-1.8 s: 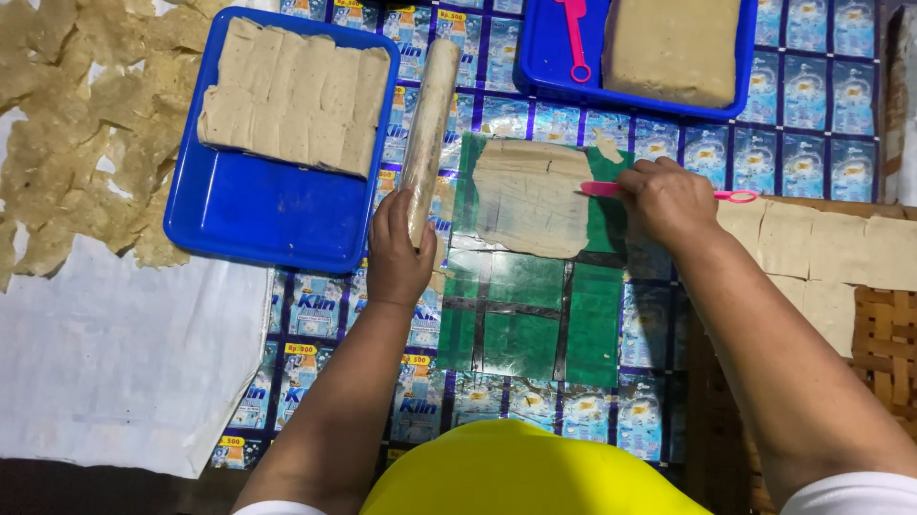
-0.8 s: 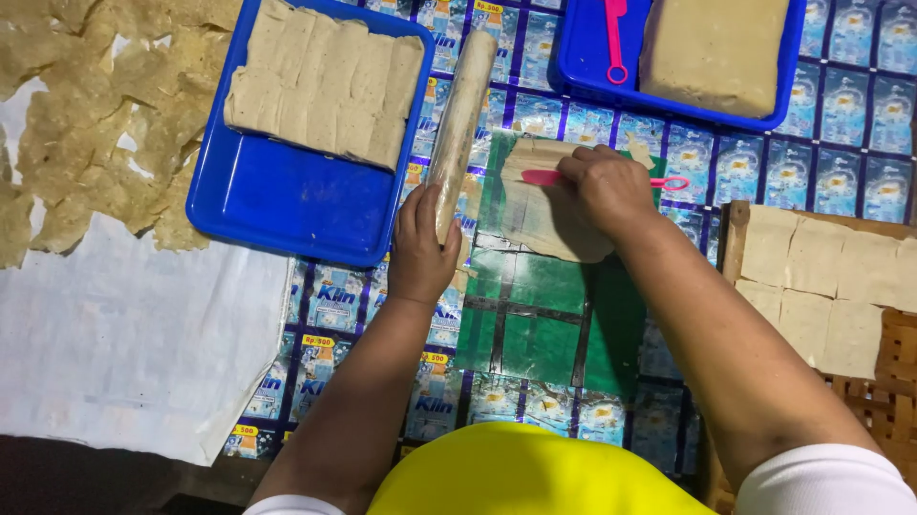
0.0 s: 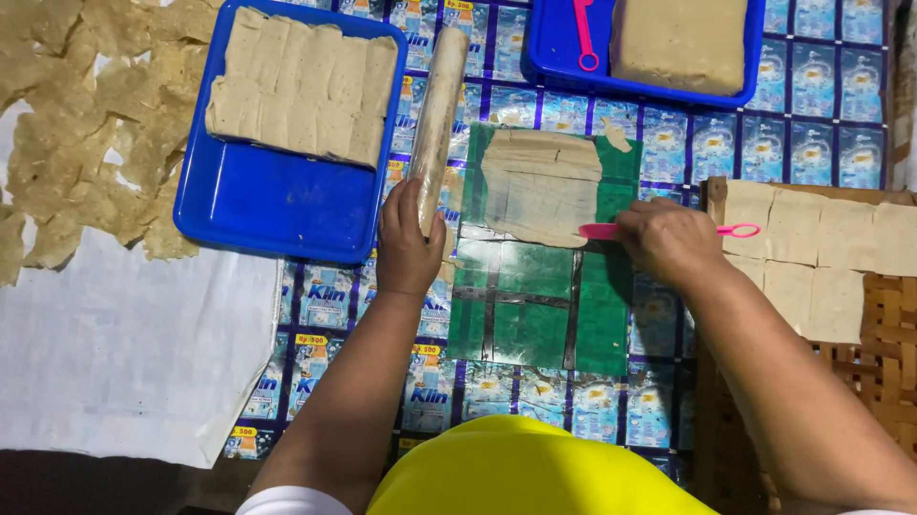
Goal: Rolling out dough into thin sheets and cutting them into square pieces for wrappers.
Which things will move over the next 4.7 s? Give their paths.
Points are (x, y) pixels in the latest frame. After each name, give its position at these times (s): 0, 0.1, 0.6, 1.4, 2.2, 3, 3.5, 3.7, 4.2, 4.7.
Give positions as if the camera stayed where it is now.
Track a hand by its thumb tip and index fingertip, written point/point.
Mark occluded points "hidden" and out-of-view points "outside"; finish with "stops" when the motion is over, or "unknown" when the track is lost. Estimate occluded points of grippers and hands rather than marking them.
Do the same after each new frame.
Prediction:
pink plastic spatula: (669, 230) (669, 231) (687, 225) (596, 216) (586, 306) (585, 239) (515, 282) (510, 288) (514, 247) (600, 257)
right hand: (623, 232)/(626, 235) (622, 233)/(630, 235) (642, 223)/(646, 228) (553, 223)/(563, 225) (580, 281)/(593, 290) (578, 214)/(591, 221) (509, 258)/(522, 260) (504, 264)/(516, 267) (507, 223)/(522, 226) (594, 258)/(591, 228)

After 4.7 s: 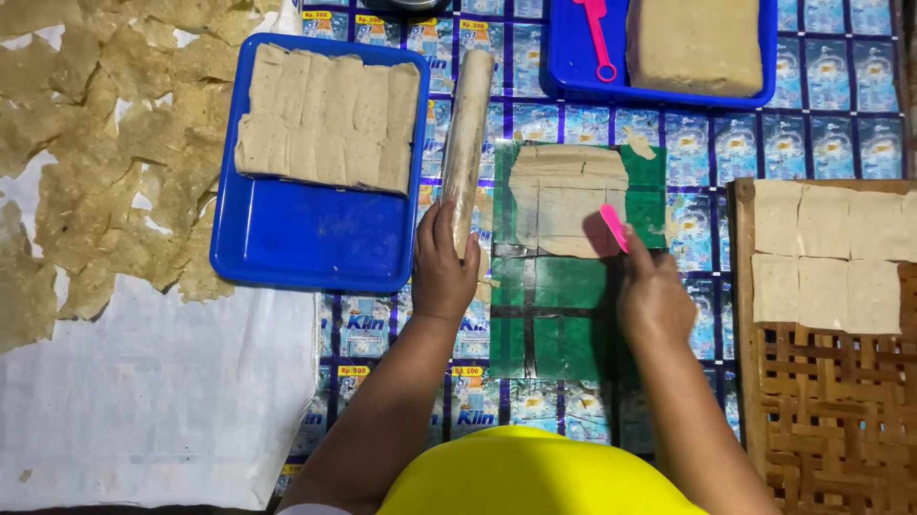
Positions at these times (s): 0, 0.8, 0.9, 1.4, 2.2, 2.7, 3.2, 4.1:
pink plastic spatula: (636, 262) (656, 194) (654, 211) (620, 306) (509, 309) (631, 260) (604, 241) (655, 291)
square dough wrapper: (572, 213) (572, 213) (572, 213) (572, 213) (572, 213) (572, 213) (567, 205) (630, 255)
small dough scrap: hidden hidden hidden (571, 249) (491, 257) stops
left hand: (473, 235)/(452, 203) (473, 237)/(455, 206) (473, 237)/(455, 208) (472, 237)/(452, 207) (463, 243)/(453, 212) (510, 237)/(518, 203) (536, 182)/(556, 192) (610, 166)/(633, 222)
right hand: (631, 264)/(624, 234) (648, 183)/(644, 195) (650, 200)/(641, 201) (609, 294)/(604, 294) (511, 319)/(510, 308) (624, 249)/(624, 261) (594, 248)/(597, 247) (700, 251)/(642, 237)

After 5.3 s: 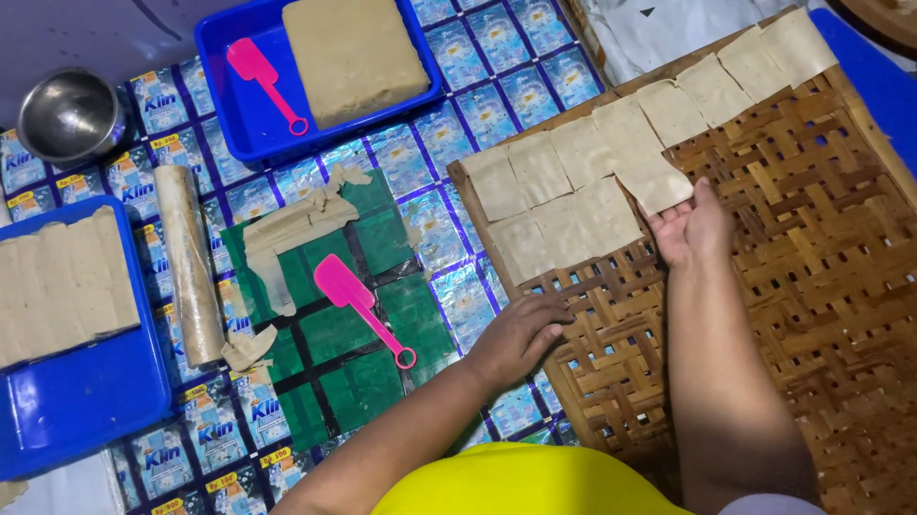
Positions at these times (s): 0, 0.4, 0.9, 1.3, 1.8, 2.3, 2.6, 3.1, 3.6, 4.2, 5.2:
pink plastic spatula: (364, 309) (364, 309) (364, 309) (364, 309) (354, 318) (367, 295) (379, 294) (375, 288) (323, 233) (330, 302) (369, 326)
thin rolled dough sheet: (294, 229) (294, 229) (294, 229) (294, 229) (294, 229) (294, 229) (294, 229) (277, 216) (267, 224) (256, 223) (294, 211)
square dough wrapper: (653, 182) (653, 191) (654, 192) (635, 200) stops
small dough scrap: (249, 346) (249, 346) (249, 346) (249, 346) (249, 346) (248, 335) (248, 269) hidden hidden hidden hidden
left hand: (557, 326)/(570, 320) (560, 324)/(573, 319) (559, 323)/(573, 320) (531, 356)/(538, 338) (308, 366)/(304, 344) (249, 346)/(246, 343) (240, 281)/(238, 267) (263, 246)/(267, 216) (255, 316)/(224, 294) (242, 322)/(218, 295) (284, 222)/(277, 212)
right hand: (711, 183)/(696, 185) (704, 187)/(694, 189) (706, 192)/(695, 195) (694, 226)/(686, 220) (381, 348)/(394, 319) (401, 306)/(403, 297) (415, 307)/(415, 300) (390, 310)/(395, 302) (337, 253)/(343, 241) (347, 298)/(330, 295) (378, 330)/(364, 323)

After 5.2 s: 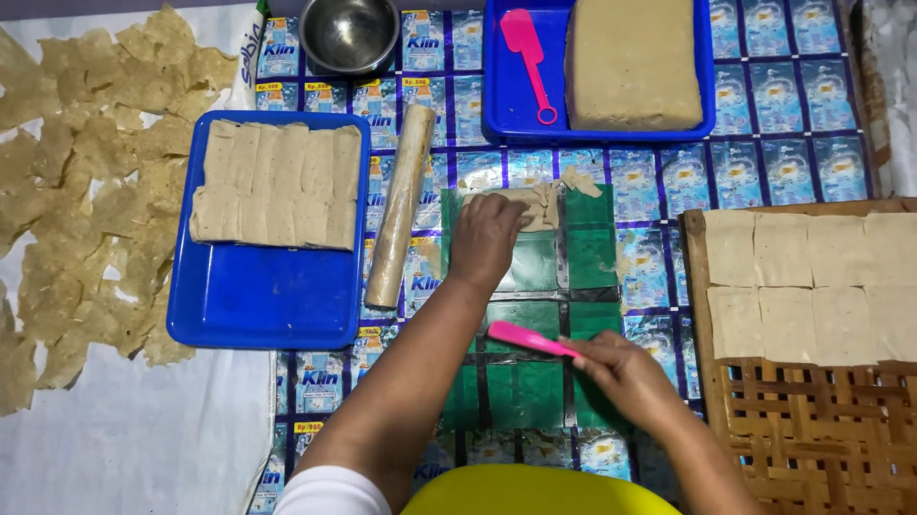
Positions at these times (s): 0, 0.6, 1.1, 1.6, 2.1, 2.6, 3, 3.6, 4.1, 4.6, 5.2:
wooden rolling pin: (400, 206) (395, 199) (518, 240) (514, 212) (515, 217) (515, 229) (515, 244) (515, 269) (518, 282) (510, 254) (515, 250)
pink plastic spatula: (559, 349) (543, 367) (542, 379) stops
thin rolled dough sheet: (521, 207) (511, 227) stops
left hand: (525, 220)/(524, 208) (395, 248)/(379, 208) (476, 274)/(479, 230) (458, 184)/(450, 192) (455, 192)/(450, 195) (451, 193)/(449, 176) (457, 223)/(452, 186) (468, 281)/(454, 246) (477, 320)/(458, 281) (458, 231)/(446, 203) (462, 229)/(447, 195)
right hand: (579, 361)/(560, 346) (541, 350)/(532, 324) (544, 221)/(565, 203) (557, 174)/(569, 183) (560, 184)/(570, 197) (552, 179)/(566, 155) (547, 204)/(553, 160) (552, 266)/(575, 220) (551, 308)/(583, 254) (551, 210)/(553, 176) (547, 215)/(562, 181)

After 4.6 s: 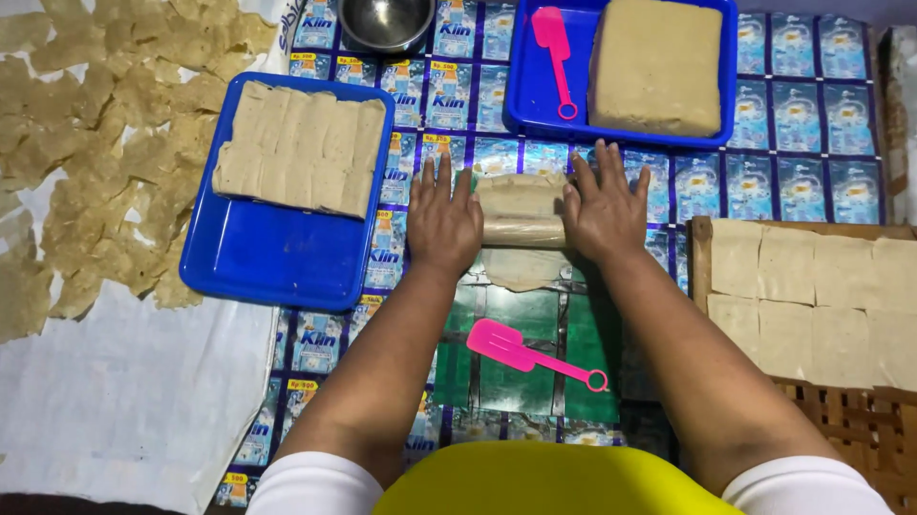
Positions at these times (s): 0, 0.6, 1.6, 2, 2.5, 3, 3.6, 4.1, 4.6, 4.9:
wooden rolling pin: (523, 232) (527, 225) (529, 239) (536, 207) (533, 232) (453, 197) (442, 195) stops
pink plastic spatula: (536, 358) (536, 358) (536, 358) (536, 358) (540, 364) (536, 389) (663, 285) (600, 271) (584, 328) (557, 339)
left hand: (476, 198)/(467, 170) (480, 196)/(469, 164) (485, 215)/(468, 182) (491, 143)/(466, 117) (515, 231)/(476, 183) (432, 266)/(405, 232) (427, 273)/(414, 241) stops
right hand: (568, 187)/(575, 156) (564, 193)/(583, 162) (563, 214)/(588, 184) (578, 136)/(606, 104) (497, 366)/(505, 340) (508, 403)/(521, 370) (625, 284)/(631, 287) (559, 272)/(566, 277) (576, 303)/(577, 305) (550, 312)/(553, 311)

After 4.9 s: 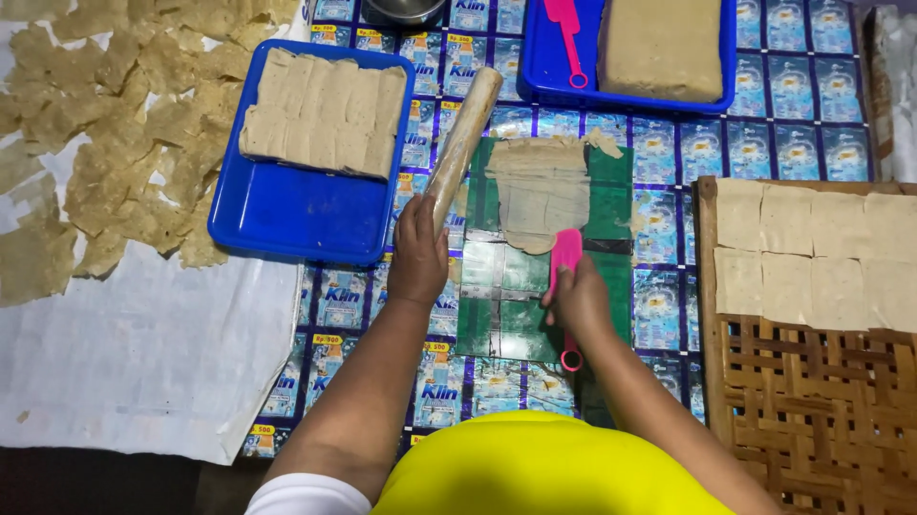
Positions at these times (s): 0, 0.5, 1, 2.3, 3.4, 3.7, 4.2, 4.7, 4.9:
pink plastic spatula: (567, 296) (565, 308) (510, 299) (581, 269) (515, 276) (513, 248) (592, 194) (660, 184) (641, 182)
small dough scrap: (532, 243) (528, 246) (467, 264) (477, 284) stops
right hand: (562, 269)/(564, 270) (560, 285)/(563, 286) (503, 302)/(510, 297) (576, 257)/(588, 259) (507, 258)/(518, 261) (507, 231)/(520, 233) (581, 196)/(588, 196) (630, 195)/(627, 186) (609, 185)/(613, 190)

